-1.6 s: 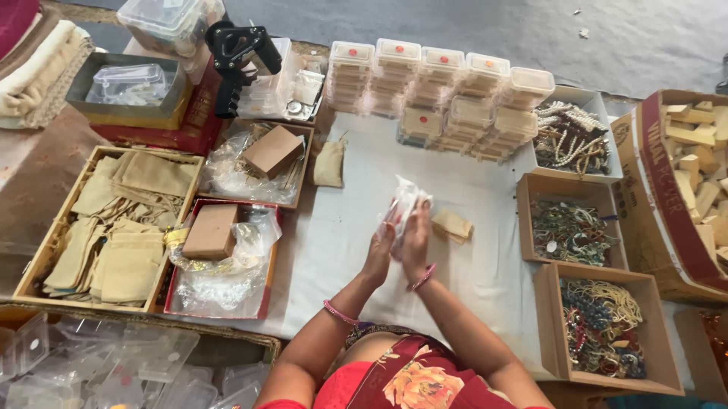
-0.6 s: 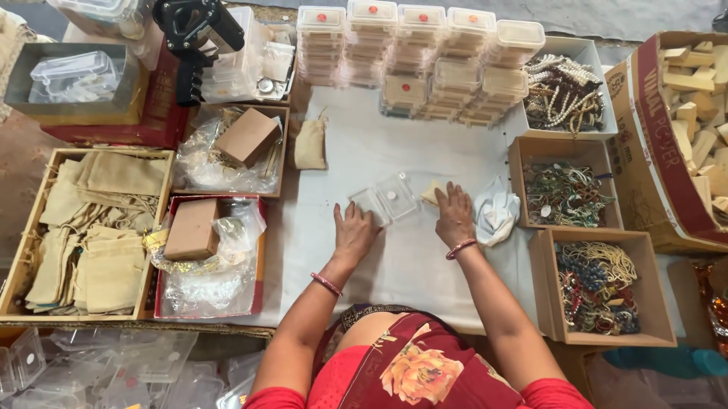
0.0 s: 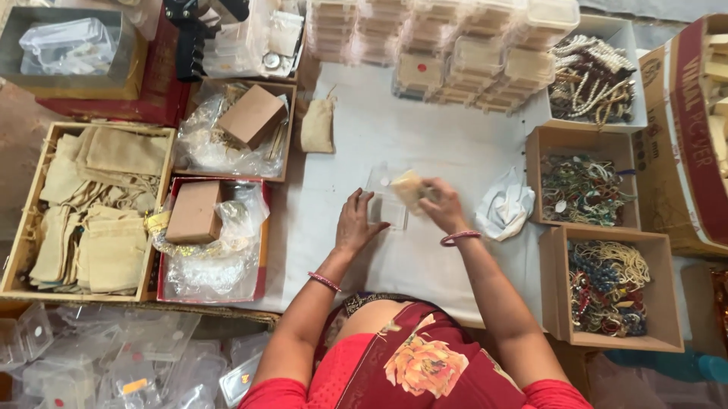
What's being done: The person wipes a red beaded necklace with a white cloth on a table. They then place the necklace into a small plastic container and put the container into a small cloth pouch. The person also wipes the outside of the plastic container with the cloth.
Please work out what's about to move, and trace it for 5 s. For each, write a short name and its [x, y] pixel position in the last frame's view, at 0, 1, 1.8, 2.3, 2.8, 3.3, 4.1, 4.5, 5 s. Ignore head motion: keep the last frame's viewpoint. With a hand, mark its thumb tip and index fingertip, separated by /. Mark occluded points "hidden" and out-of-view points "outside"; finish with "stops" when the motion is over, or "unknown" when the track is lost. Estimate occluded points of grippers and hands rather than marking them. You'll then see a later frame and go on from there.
small clear plastic container with red sticker: [388, 198] [386, 196] [384, 210] [389, 202] [421, 69] [424, 56] stops
small beige cloth pouch: [409, 189] [383, 210] [384, 213] [390, 204] [421, 73] [426, 71] hidden hidden hidden
left hand: [387, 225]/[369, 191] [382, 228]/[373, 224] [374, 231]/[373, 218] [381, 231]/[374, 208] [376, 226]/[367, 205] [376, 224]/[367, 208] [367, 218]/[360, 204] [363, 216]/[355, 201] [363, 215]/[355, 200]
right hand: [426, 197]/[427, 180] [389, 232]/[392, 223] [394, 241]/[397, 220] [392, 217]/[389, 208] [425, 84]/[422, 81] [406, 112]/[411, 109] [435, 192]/[437, 182] [676, 202]/[676, 199] [578, 180]/[576, 177]

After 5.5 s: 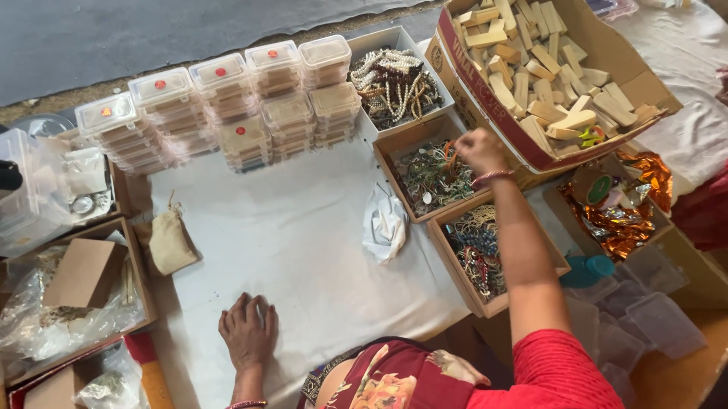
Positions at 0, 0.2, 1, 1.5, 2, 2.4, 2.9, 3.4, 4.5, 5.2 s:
white cloth: [383, 225] [383, 225] [383, 225] [392, 208] [357, 232] [283, 273] [283, 276] [321, 236] [336, 225] [320, 237]
red beaded necklace: [449, 157] [470, 125] [331, 221] [305, 265] [298, 271] [303, 275] [314, 260] [291, 281] [301, 273] [292, 283]
left hand: [271, 308]/[256, 297] [272, 308]/[256, 298] [276, 305]/[262, 292] [279, 304]/[271, 293] [289, 302]/[270, 288] [276, 310]/[261, 298] [281, 306]/[264, 294] stops
right hand: [455, 145]/[458, 145] [484, 106]/[484, 105] [340, 188]/[342, 190] [383, 244]/[386, 226] [355, 251]/[344, 237] [310, 294]/[287, 289] [299, 286]/[277, 280] [330, 257]/[314, 247] [349, 249]/[336, 236] [329, 262]/[313, 251]

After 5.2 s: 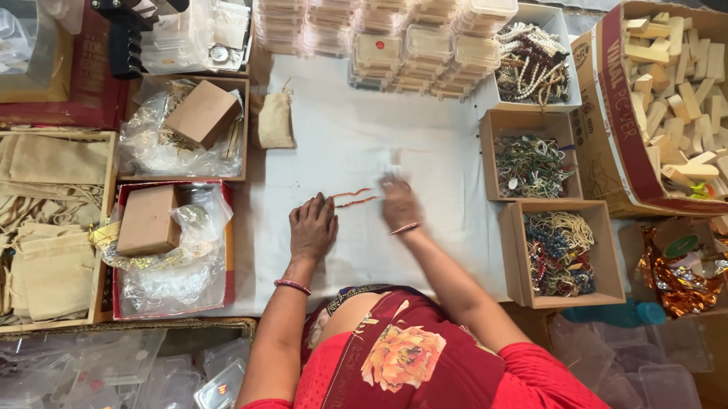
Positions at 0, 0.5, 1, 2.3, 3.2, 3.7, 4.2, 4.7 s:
white cloth: [392, 169] [406, 170] [394, 178] [380, 176] [408, 161] [407, 165] [379, 180] [349, 188]
red beaded necklace: [355, 198] [363, 195] [356, 197] [364, 202] [368, 199] [373, 198] [364, 203] [391, 194]
left hand: [335, 217]/[329, 198] [334, 218]/[328, 197] [334, 217]/[328, 197] [344, 222]/[344, 216] [341, 216]/[336, 211] [349, 225]/[344, 202] [346, 222]/[338, 204] [347, 226]/[341, 214]
right hand: [390, 196]/[379, 180] [408, 204]/[401, 184] [395, 201]/[389, 185] [393, 200]/[379, 191] [411, 188]/[401, 170] [417, 199]/[404, 180] [393, 208]/[377, 193] [364, 213]/[347, 199]

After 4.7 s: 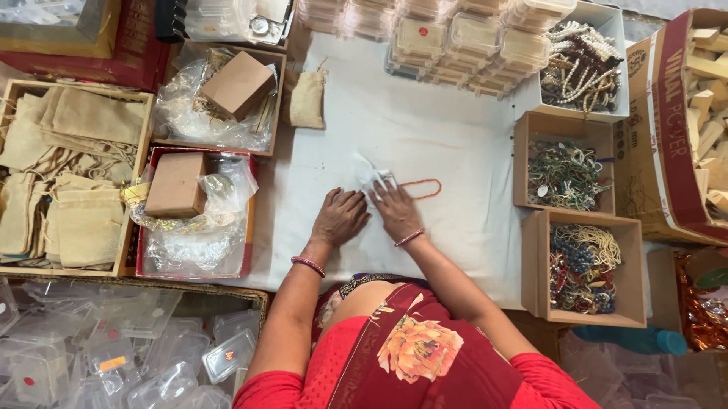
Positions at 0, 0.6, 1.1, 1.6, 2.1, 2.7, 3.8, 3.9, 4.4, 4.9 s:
white cloth: [374, 178] [367, 178] [440, 159] [430, 164] [380, 183] [370, 181] [428, 165] [395, 177] [440, 174] [413, 168]
red beaded necklace: [416, 189] [415, 185] [398, 190] [393, 190] [422, 186] [415, 187] [393, 191] [414, 187] [400, 190] [386, 193]
right hand: [386, 205]/[371, 188] [385, 204]/[372, 189] [439, 189]/[432, 168] [438, 198]/[427, 176] [397, 205]/[382, 186] [384, 206]/[372, 189] [433, 199]/[423, 180] [403, 203]/[390, 184] [447, 205]/[436, 187] [426, 196]/[411, 178]

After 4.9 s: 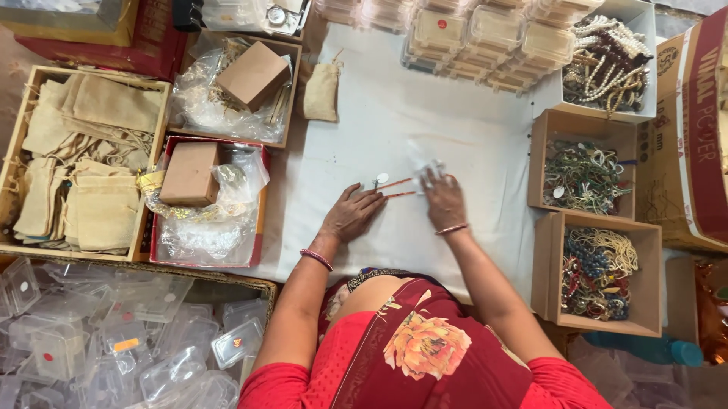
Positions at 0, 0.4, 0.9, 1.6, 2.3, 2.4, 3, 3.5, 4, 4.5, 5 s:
white cloth: [425, 165] [393, 176] [453, 155] [455, 153] [448, 156] [407, 167] [410, 163] [457, 155] [405, 175] [376, 177] [393, 171]
red beaded necklace: [397, 189] [430, 179] [410, 186] [410, 187] [406, 189] [415, 186] [415, 186] [409, 191] [421, 188] [429, 188] [429, 188]
right hand: [437, 193]/[423, 175] [405, 195]/[390, 179] [452, 185]/[446, 168] [448, 188]/[443, 167] [447, 189]/[441, 167] [418, 198]/[405, 181] [418, 191]/[404, 173] [457, 191]/[450, 166] [410, 200]/[400, 176] [391, 199]/[377, 181] [398, 200]/[387, 180]

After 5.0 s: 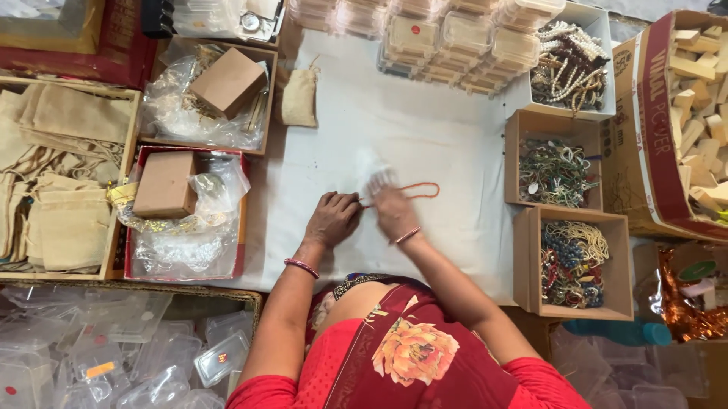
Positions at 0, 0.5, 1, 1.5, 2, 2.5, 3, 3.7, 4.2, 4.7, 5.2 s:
white cloth: [377, 175] [454, 161] [476, 180] [474, 176] [362, 188] [413, 162] [421, 171] [429, 172] [390, 182] [371, 182] [426, 163]
red beaded necklace: [413, 191] [398, 193] [393, 202] [388, 199] [405, 197] [379, 196] [385, 197] [381, 197] [381, 197] [409, 192] [384, 196]
left hand: [359, 211]/[357, 206] [359, 209]/[357, 204] [356, 204]/[354, 200] [346, 196]/[341, 191] [344, 201]/[337, 192] [344, 195]/[337, 193] [346, 201]/[338, 192] stops
right hand: [383, 204]/[371, 185] [439, 194]/[448, 172] [435, 207]/[427, 194] [461, 195]/[476, 173] [372, 216]/[355, 202] [419, 187]/[414, 172] [430, 197]/[421, 179] [423, 198]/[423, 181] [390, 207]/[381, 193] [393, 203]/[377, 183] [430, 195]/[422, 173]

